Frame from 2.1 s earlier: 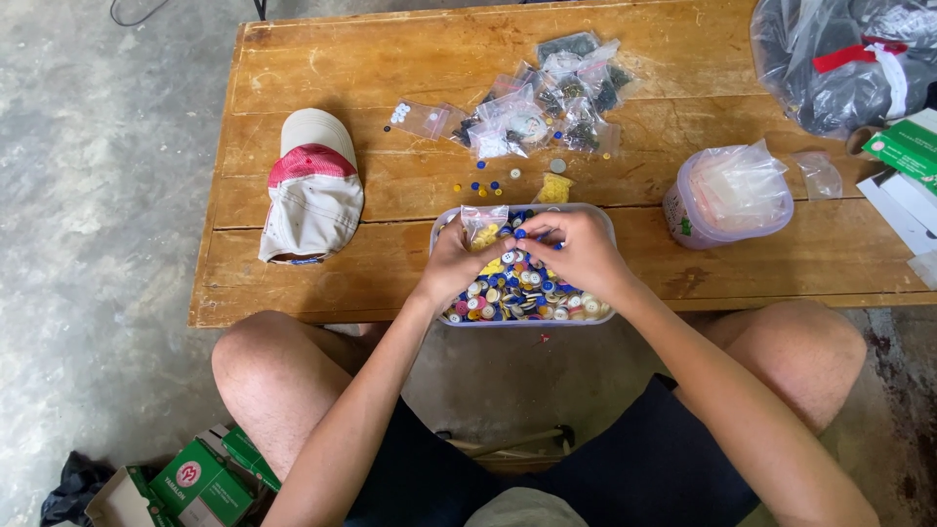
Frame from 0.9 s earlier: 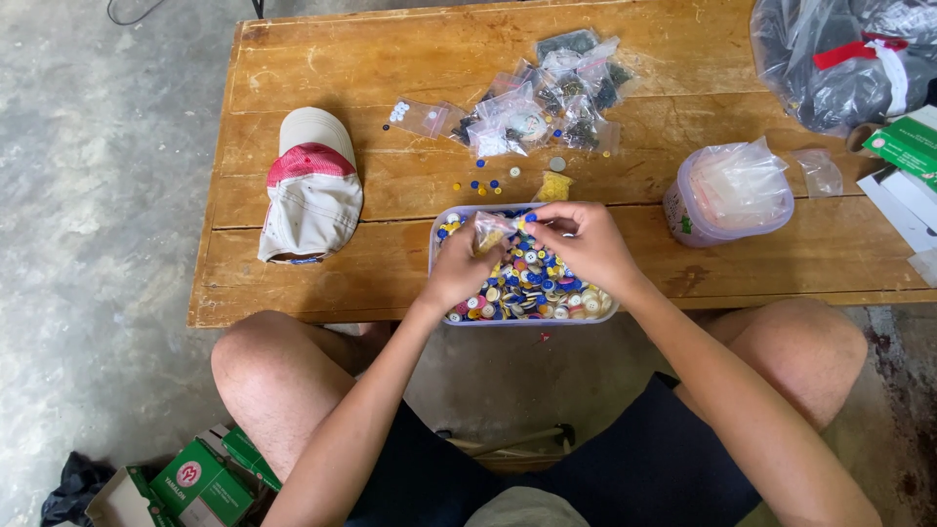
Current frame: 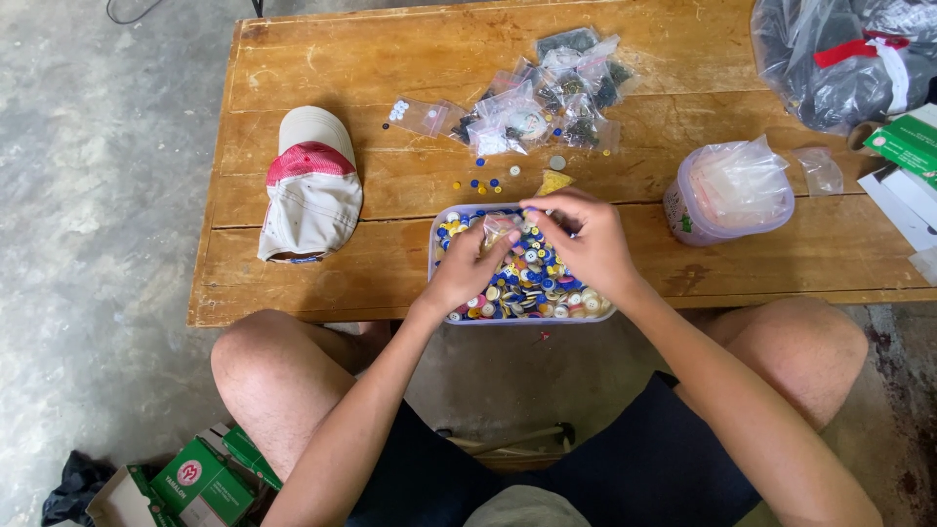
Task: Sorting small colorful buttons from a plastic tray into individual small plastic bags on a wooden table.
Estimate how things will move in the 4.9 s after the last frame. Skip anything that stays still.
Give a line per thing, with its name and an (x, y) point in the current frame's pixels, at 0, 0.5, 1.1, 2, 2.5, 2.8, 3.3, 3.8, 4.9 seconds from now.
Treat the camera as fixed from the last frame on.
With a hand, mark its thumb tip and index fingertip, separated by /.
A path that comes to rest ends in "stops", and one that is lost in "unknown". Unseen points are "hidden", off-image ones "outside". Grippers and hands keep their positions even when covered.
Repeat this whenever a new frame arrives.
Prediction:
small clear zip bag of yellow buttons: (498, 231) (491, 231) (485, 233) (493, 245) (499, 249) (495, 251) (497, 250) (491, 244) (497, 264)
left hand: (516, 233)/(520, 232) (506, 235)/(504, 222) (494, 237)/(499, 227) (504, 254)/(506, 236) (506, 258)/(504, 243) (499, 276)/(497, 245) (497, 270)/(495, 249) (488, 254)/(493, 234) (485, 280)/(487, 265)
right hand: (533, 216)/(523, 202) (531, 249)/(528, 249) (519, 259)/(514, 260) (520, 273)/(519, 276) (524, 278)/(523, 276) (514, 280)/(508, 271) (517, 281)/(508, 271) (516, 272)/(518, 258) (521, 280)/(514, 267)

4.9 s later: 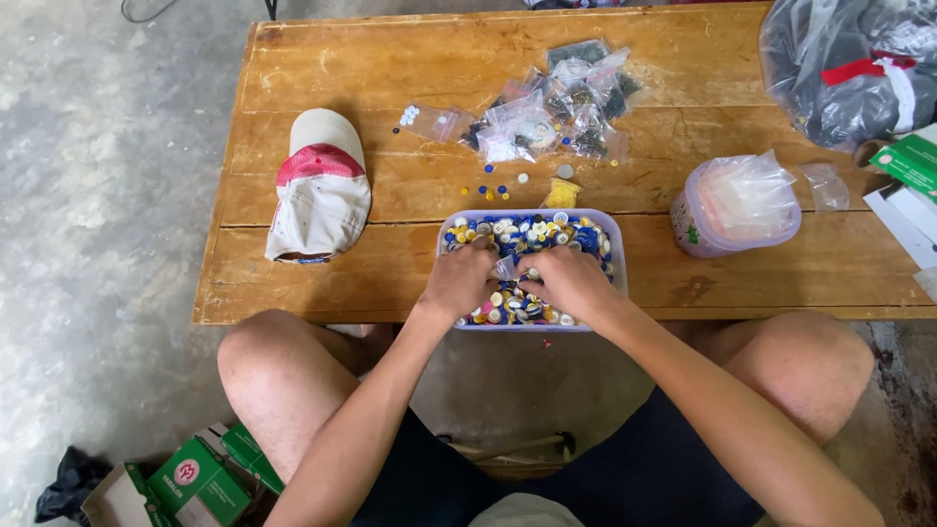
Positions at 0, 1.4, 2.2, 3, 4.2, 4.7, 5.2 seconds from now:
small clear zip bag of yellow buttons: (504, 269) (500, 253) (496, 242) (513, 250) (505, 240) (491, 242) (489, 234)
left hand: (492, 285)/(494, 270) (511, 272)/(512, 265) (519, 246)/(531, 246) (533, 262)/(526, 249) (533, 243)/(526, 248) (513, 242)/(497, 260) (510, 239)/(499, 260)
right hand: (528, 286)/(521, 272) (527, 268)/(523, 265) (524, 248)/(526, 238) (532, 246)/(529, 236) (548, 226)/(546, 209) (574, 255)/(564, 234) (549, 257)/(521, 241)

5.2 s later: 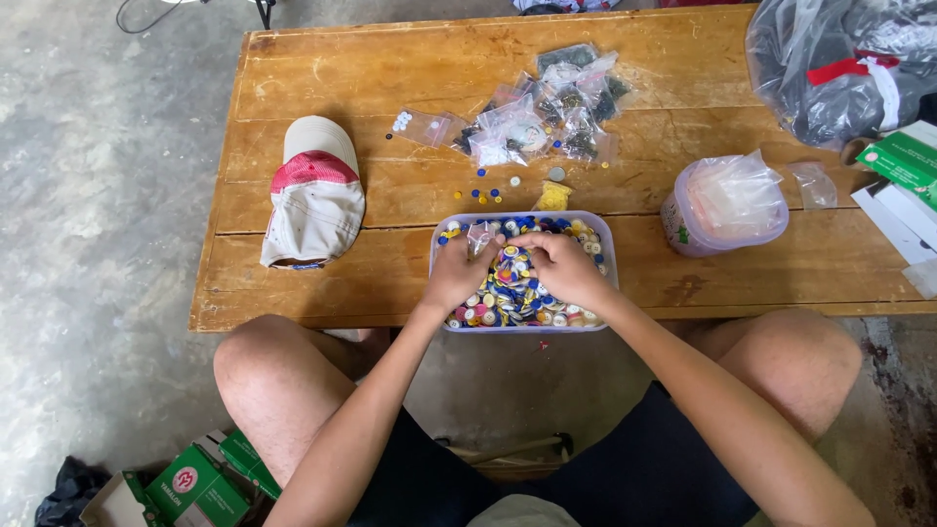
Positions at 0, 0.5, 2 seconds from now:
small clear zip bag of yellow buttons: (480, 237) (486, 240) (496, 266)
left hand: (501, 242)/(491, 263) (488, 251)/(493, 240) (490, 279)/(505, 262)
right hand: (539, 259)/(512, 244) (544, 248)/(522, 240) (530, 274)/(536, 272)

